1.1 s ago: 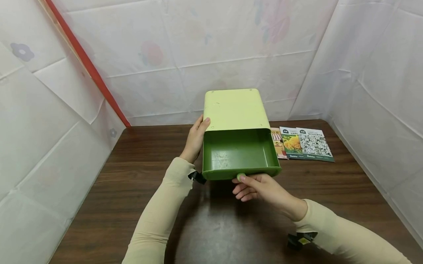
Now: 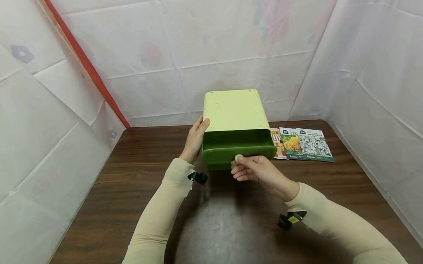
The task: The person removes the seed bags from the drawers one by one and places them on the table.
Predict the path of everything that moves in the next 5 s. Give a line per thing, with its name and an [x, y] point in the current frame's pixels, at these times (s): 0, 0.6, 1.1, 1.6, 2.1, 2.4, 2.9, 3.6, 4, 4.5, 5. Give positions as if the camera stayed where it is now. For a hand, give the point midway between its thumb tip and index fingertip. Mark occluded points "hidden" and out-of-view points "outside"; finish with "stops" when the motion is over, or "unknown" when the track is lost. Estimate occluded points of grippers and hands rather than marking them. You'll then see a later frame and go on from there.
green drawer with round knob: [239, 147] [237, 140] [237, 137] stops
green drawer with round knob: hidden [232, 152] [232, 152] [232, 152] [232, 152] [232, 152] [235, 151] [235, 151] [235, 151] [236, 156] [238, 164]
right hand: [228, 161] [227, 148] [226, 143] [227, 143] [232, 150] [231, 155] [228, 159] [227, 156] [227, 156] [228, 166] [231, 180]

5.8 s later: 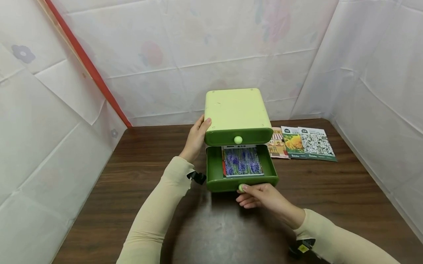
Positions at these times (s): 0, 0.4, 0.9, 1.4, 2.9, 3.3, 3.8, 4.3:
lavender seed packet: [243, 161] [243, 161] [243, 161] [243, 161] [242, 166] [241, 167] [240, 167] [235, 166]
right hand: [235, 191] [236, 198] [235, 203] [235, 197] [235, 165] [233, 165] [230, 166] [232, 161]

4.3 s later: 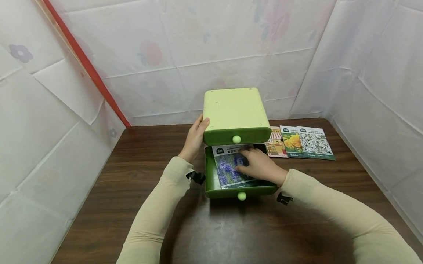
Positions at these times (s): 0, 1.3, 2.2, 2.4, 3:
right hand: [230, 160] [236, 163] [247, 155] [249, 156] unknown

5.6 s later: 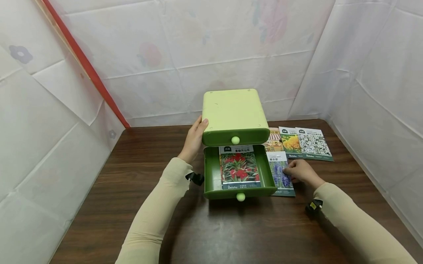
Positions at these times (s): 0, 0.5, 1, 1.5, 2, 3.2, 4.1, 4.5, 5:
lavender seed packet: [280, 174] [279, 175] [279, 162] stops
red-flower seed packet: [239, 167] [239, 167] [239, 167] [239, 167] [239, 167] [234, 167] [228, 168] stops
right hand: [281, 173] [281, 171] [281, 152] [271, 142] [244, 157] [230, 163] [236, 155] [234, 161] [234, 163]

